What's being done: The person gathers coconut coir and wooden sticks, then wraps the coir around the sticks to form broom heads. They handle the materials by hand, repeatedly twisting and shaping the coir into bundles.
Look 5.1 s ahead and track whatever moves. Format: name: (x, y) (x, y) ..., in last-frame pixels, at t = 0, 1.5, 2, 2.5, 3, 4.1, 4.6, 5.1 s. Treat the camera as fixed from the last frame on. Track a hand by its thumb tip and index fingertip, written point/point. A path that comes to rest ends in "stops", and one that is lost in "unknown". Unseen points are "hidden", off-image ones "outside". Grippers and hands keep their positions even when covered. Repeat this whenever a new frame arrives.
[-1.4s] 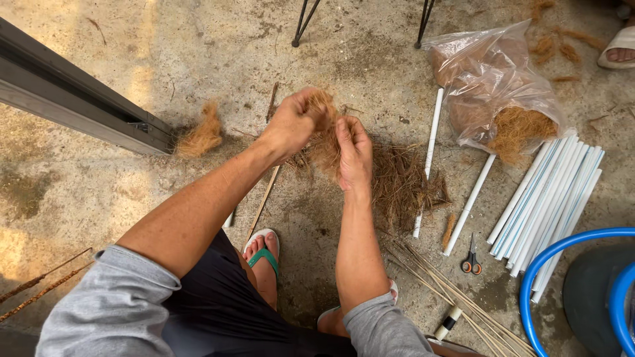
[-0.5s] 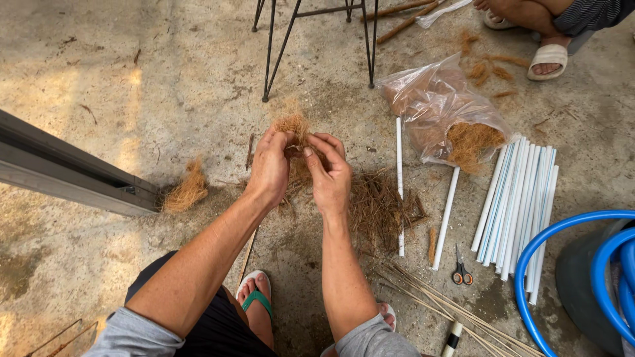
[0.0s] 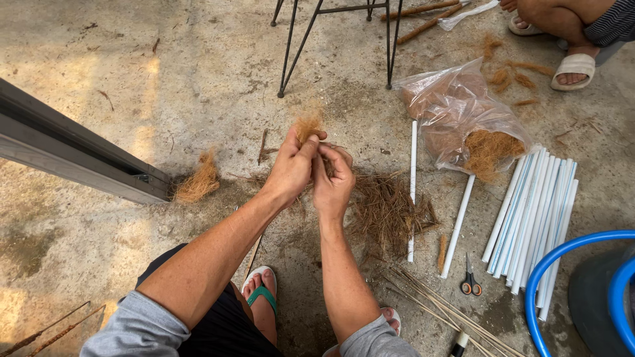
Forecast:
tuft of brown coconut coir: (310, 129) (334, 153) (333, 157) (330, 153) (335, 156) (333, 159) (339, 149) (338, 154)
left hand: (316, 135)/(320, 127) (325, 144)/(323, 145) (328, 146)/(327, 150) (322, 141)/(318, 147) (323, 145)/(318, 152) (317, 175)/(335, 123) (328, 161)/(330, 135) (321, 161)/(315, 108)
right hand: (313, 157)/(316, 146) (342, 155)/(347, 146) (349, 155)/(353, 149) (333, 157)/(347, 143) (346, 154)/(356, 148) (348, 163)/(349, 148) (343, 151)/(358, 135) (348, 154)/(346, 141)

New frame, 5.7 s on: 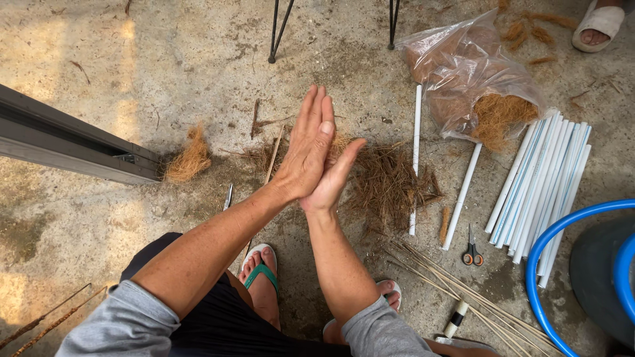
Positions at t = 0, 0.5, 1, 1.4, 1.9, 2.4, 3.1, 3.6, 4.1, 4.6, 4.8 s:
tuft of brown coconut coir: (336, 147) (353, 154) (334, 149) (354, 138) (321, 144) (293, 153) (321, 133) (297, 127) (364, 158) (344, 123) (317, 93)
left hand: (328, 128)/(319, 89) (338, 138)/(347, 119) (325, 129)/(327, 100) (345, 155)/(353, 148) (309, 112)/(310, 86) (352, 153)/(345, 107) (326, 114)/(334, 102) (277, 84)/(279, 62) (346, 150)/(347, 110) (338, 141)/(346, 136) (318, 111)/(326, 103)
right hand: (362, 143)/(326, 101) (393, 142)/(385, 96) (369, 139)/(341, 99) (397, 124)/(384, 91) (339, 127)/(335, 117) (376, 145)/(355, 98) (330, 128)/(333, 108) (302, 143)/(287, 117) (370, 139)/(354, 112) (373, 118)/(376, 94) (331, 128)/(338, 108)

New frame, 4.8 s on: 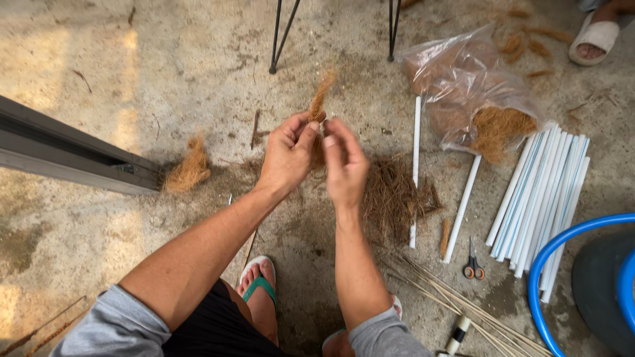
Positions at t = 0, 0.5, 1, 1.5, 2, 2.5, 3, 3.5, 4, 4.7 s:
tuft of brown coconut coir: (317, 107) (293, 152) (363, 171) (383, 181) (357, 141) (314, 154) (305, 178) (335, 183) (324, 154) (286, 152)
left hand: (318, 125)/(326, 117) (280, 108)/(290, 83) (344, 155)/(342, 111) (352, 188)/(356, 176) (331, 158)/(334, 154) (290, 145)/(286, 131) (308, 168)/(286, 133) (330, 194)/(338, 174) (316, 167)/(321, 169) (261, 117)/(260, 93)
right hand: (331, 142)/(338, 122) (301, 148)/(293, 136) (366, 159)/(347, 119) (412, 158)/(391, 121) (386, 155)/(361, 130) (316, 158)/(302, 136) (330, 160)/(291, 129) (374, 163)/(356, 130) (359, 148)/(342, 128) (293, 148)/(283, 138)

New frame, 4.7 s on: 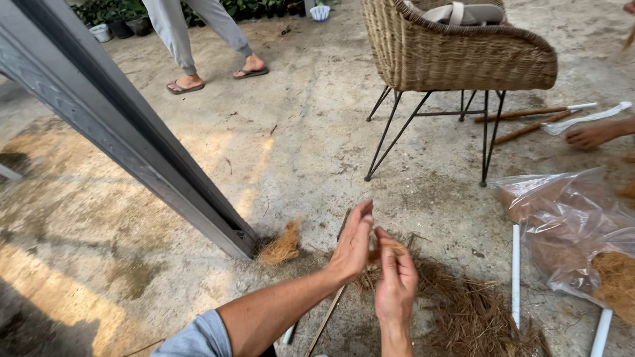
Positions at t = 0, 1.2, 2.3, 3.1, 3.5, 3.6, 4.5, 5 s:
tuft of brown coconut coir: (382, 254) (408, 253) (430, 295) (401, 269) (373, 267) (367, 273) (381, 259) (391, 295)
left hand: (369, 219)/(369, 200) (403, 264)/(406, 263) (436, 316)/(449, 273) (392, 278)/(396, 275) (372, 269)/(372, 262) (370, 271)/(369, 263) (388, 254)/(376, 234) (403, 311)/(382, 284)
right hand: (390, 251)/(382, 240) (431, 257)/(420, 244) (481, 281)/(468, 239) (441, 270)/(416, 245) (375, 270)/(375, 262) (370, 273)/(369, 265) (387, 290)/(371, 260) (426, 298)/(409, 264)

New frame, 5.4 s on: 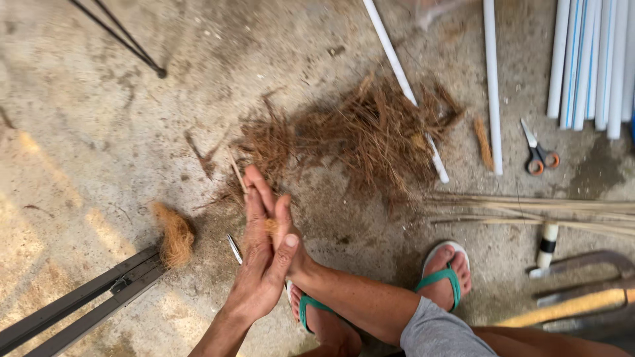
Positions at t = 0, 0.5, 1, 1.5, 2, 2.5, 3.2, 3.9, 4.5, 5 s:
tuft of brown coconut coir: (266, 227) (262, 200) (157, 213) (119, 221) (191, 246) (269, 214) (227, 136) (186, 197) (258, 140) (208, 199)
left hand: (289, 237)/(253, 191) (262, 226)/(260, 196) (161, 222)/(163, 204) (118, 227)/(102, 202) (58, 247)/(77, 180) (205, 293)/(194, 180) (244, 207)/(244, 189) (125, 250)/(132, 189) (253, 207)/(257, 188) (166, 222)/(148, 176)
right hand: (293, 204)/(255, 170) (289, 155)/(245, 91) (186, 205)/(159, 173) (168, 246)/(143, 196) (182, 255)/(163, 255) (283, 192)/(227, 139) (270, 145)/(237, 128) (218, 230)/(182, 201) (268, 154)/(248, 118) (211, 208)/(187, 197)

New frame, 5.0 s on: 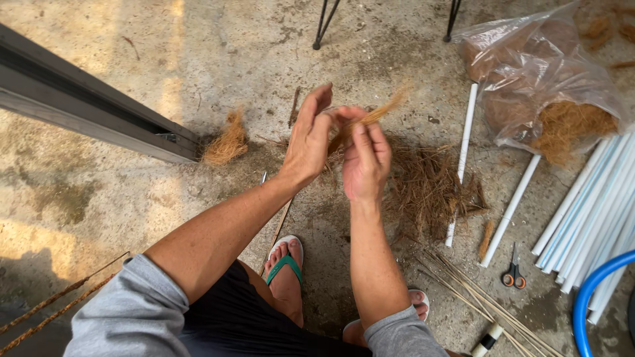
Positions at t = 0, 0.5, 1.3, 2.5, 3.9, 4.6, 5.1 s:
tuft of brown coconut coir: (362, 121) (388, 158) (344, 143) (341, 156) (282, 172) (366, 97) (359, 55)
thin wooden stick: (289, 207) (289, 207) (289, 207) (289, 207) (278, 140) (280, 131) (281, 170)
left hand: (334, 111)/(327, 84) (385, 178)/(380, 139) (333, 109)/(328, 82) (352, 144)/(342, 114) (298, 83)/(280, 59) (304, 72)/(311, 65) (330, 108)/(335, 98)
right hand: (360, 126)/(350, 110) (430, 141)/(412, 108) (359, 124)/(352, 117) (353, 137)/(349, 123) (266, 164)/(274, 173) (371, 78)/(367, 42) (367, 45)/(367, 18)

